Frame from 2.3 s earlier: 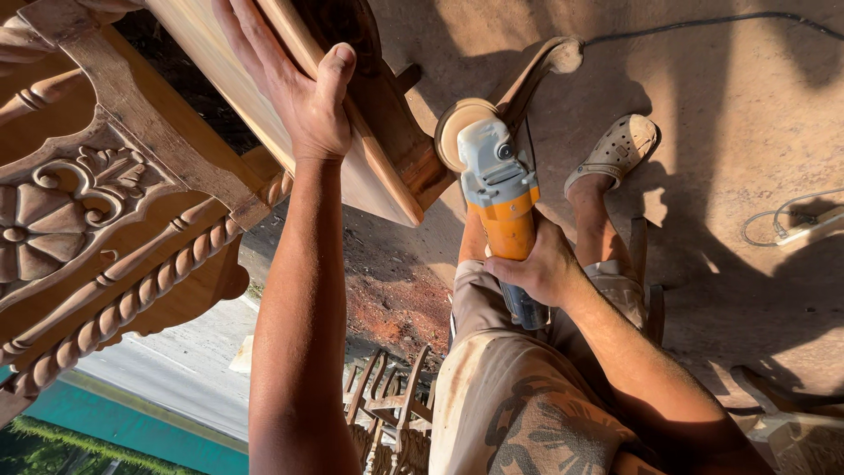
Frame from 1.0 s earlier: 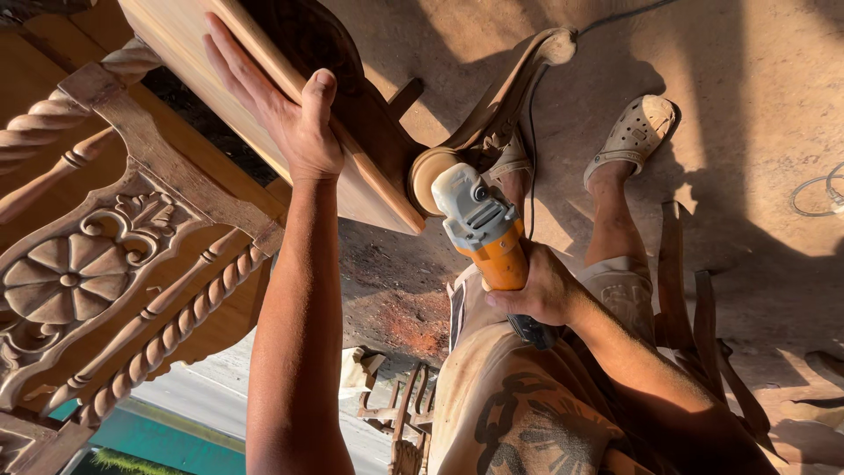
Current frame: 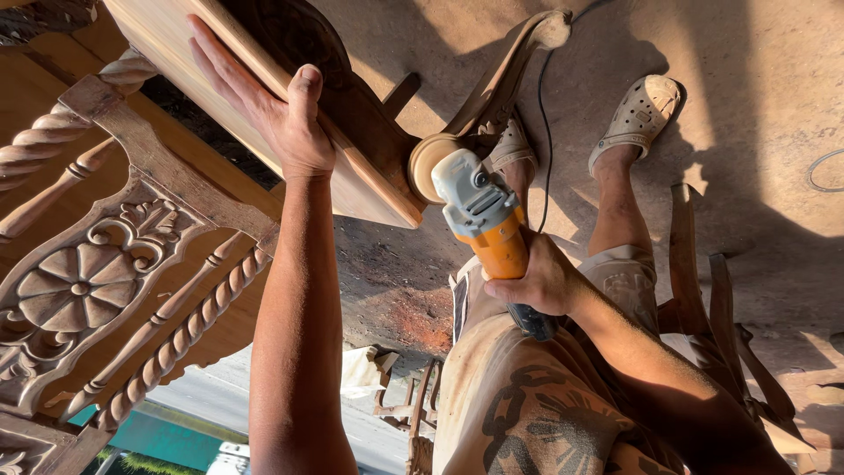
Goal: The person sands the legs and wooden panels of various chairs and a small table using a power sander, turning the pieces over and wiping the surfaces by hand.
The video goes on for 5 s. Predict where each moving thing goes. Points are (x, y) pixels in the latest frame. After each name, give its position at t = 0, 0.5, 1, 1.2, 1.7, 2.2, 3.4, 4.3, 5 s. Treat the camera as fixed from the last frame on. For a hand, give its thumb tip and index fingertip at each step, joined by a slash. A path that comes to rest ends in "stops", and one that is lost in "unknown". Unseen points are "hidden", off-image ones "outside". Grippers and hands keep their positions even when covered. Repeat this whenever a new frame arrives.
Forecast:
orange angle grinder with sanding disc: (491, 234) (486, 231) (490, 226) (497, 207) (529, 170) (502, 223) (491, 234) (503, 227) (511, 222)
carved wooden chair: (227, 165) (220, 165) (219, 172) (192, 189) (168, 214) (207, 193) (210, 182) (216, 176) (222, 175)
left hand: (310, 75)/(201, 39) (313, 68)/(198, 34) (317, 72)/(203, 40) (322, 66)/(201, 31) (325, 53)/(200, 21) (329, 60)/(231, 37) (319, 75)/(213, 40) stops
right hand: (490, 289)/(490, 252) (488, 288)/(483, 243) (483, 280)/(487, 257) (495, 270)/(493, 242) (527, 223)/(523, 216) (502, 283)/(498, 261) (492, 296)/(490, 263) (495, 279)/(499, 248) (500, 278)/(505, 249)

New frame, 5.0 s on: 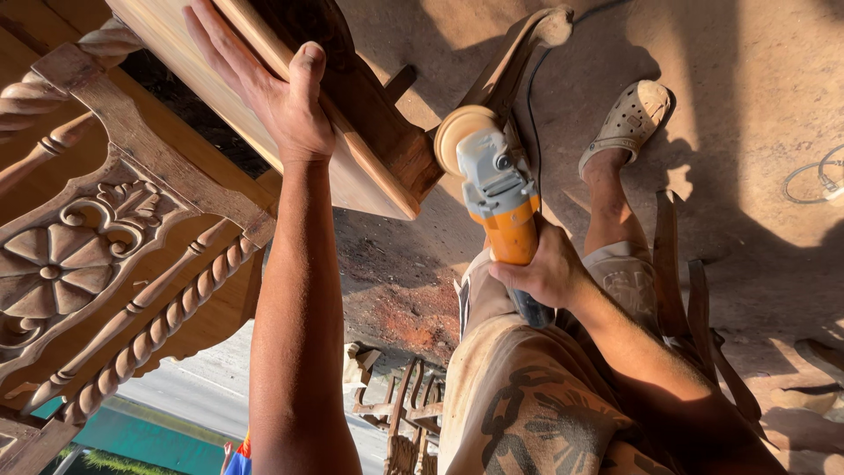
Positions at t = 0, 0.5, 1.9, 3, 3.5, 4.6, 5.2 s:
orange angle grinder with sanding disc: (505, 218) (501, 226) (500, 227) (504, 206) (494, 217) (507, 237) (497, 206)
right hand: (492, 272)/(498, 245) (492, 276)/(499, 239) (497, 277)/(503, 236) (493, 258)/(500, 220) (490, 274)/(489, 245) (506, 291)/(499, 263) (495, 264)/(493, 226)

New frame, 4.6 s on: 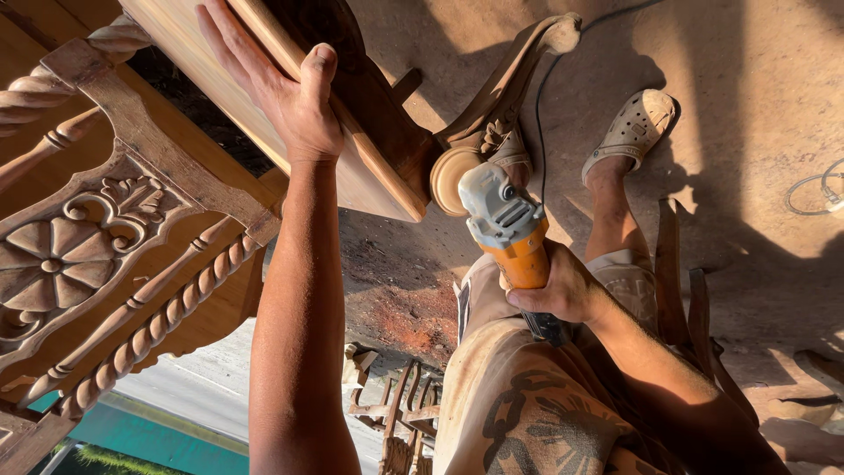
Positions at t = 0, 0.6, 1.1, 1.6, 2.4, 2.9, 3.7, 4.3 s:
orange angle grinder with sanding disc: (512, 243) (502, 212) (507, 198) (502, 203) (486, 226) (507, 205) (491, 214) (494, 226)
right hand: (511, 296)/(504, 268) (500, 269)/(498, 232) (504, 258)/(505, 220) (497, 258)/(499, 217) (485, 281)/(485, 238) (493, 253)/(508, 206) (484, 274)/(484, 238) (493, 284)/(490, 256)

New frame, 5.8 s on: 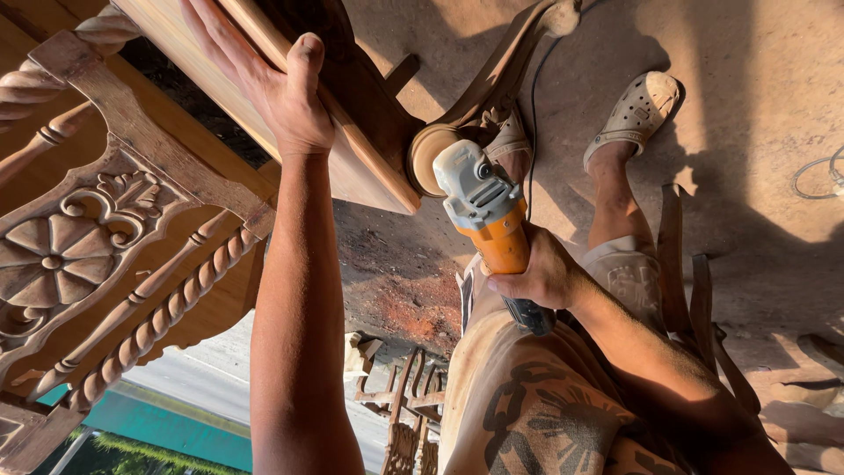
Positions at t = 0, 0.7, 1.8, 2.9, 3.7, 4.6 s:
orange angle grinder with sanding disc: (491, 227) (507, 214) (515, 199) (520, 209) (502, 218) (681, 252)
carved wooden chair: (211, 148) (209, 154) (208, 148) (208, 151) (208, 153) (118, 196)
left hand: (314, 44)/(203, 4) (310, 49)/(197, 8) (312, 44)/(199, 2) (315, 47)/(206, 6) (314, 45)/(210, 6) (480, 280)/(489, 228)
right hand: (492, 288)/(491, 256) (497, 263)/(506, 225) (502, 252)/(505, 203) (512, 262)/(511, 232) (497, 273)/(492, 246) (631, 286)/(627, 267)

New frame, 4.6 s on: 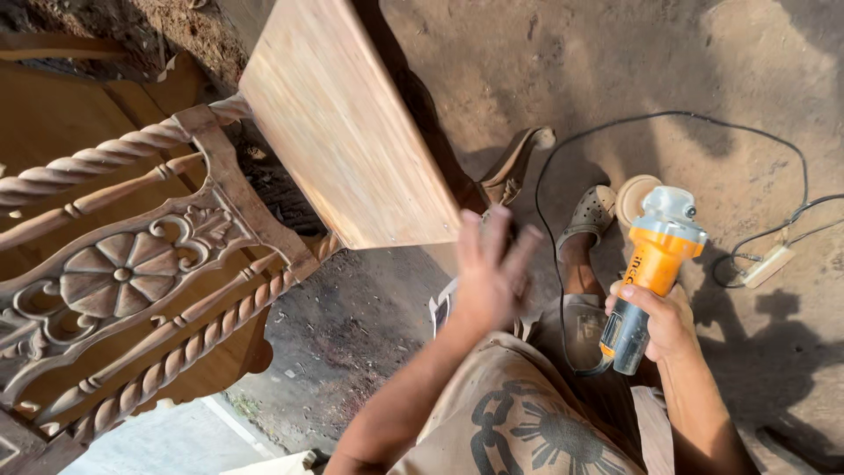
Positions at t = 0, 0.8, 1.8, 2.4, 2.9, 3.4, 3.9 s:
orange angle grinder with sanding disc: (655, 261) (584, 148) outside (444, 50) (426, 43) stops
carved wooden chair: (264, 198) (242, 178) (270, 166) (245, 182) (235, 176) stops
left hand: (519, 285)/(534, 233) (383, 96)/(352, 53) (332, 9)/(299, 1) outside/(283, 35) outside/(285, 34) (273, 5)/(282, 36) (277, 17)/(285, 41)
right hand: (627, 288)/(621, 280) (573, 199)/(572, 187) (624, 31)/(615, 36) (441, 90)/(439, 93) (420, 79)/(415, 80) (422, 84)/(422, 87) (419, 79)/(417, 80)

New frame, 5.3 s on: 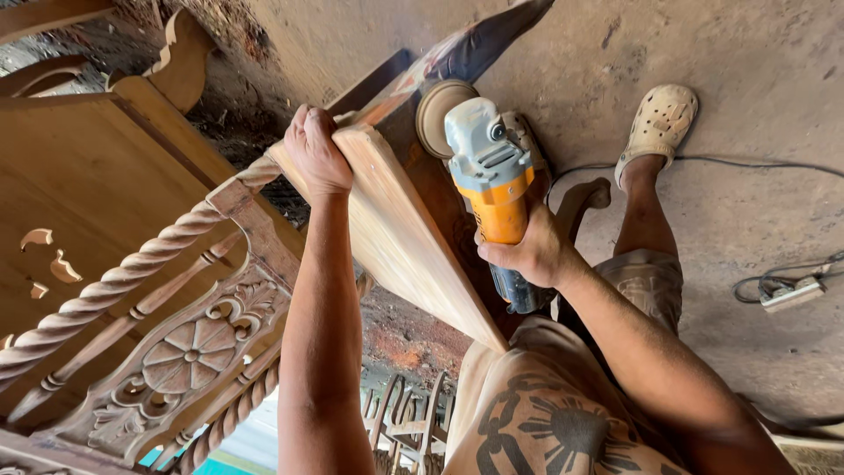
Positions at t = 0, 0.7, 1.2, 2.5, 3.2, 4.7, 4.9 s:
orange angle grinder with sanding disc: (494, 195) (502, 183) (498, 188) (503, 193) (496, 193) (473, 213) (488, 185)
right hand: (484, 247)/(483, 221) (484, 237)/(488, 213) (482, 241)/(487, 219) (489, 245)/(490, 216) (483, 250)/(485, 221) (465, 264)/(466, 243) (470, 250)/(473, 231)

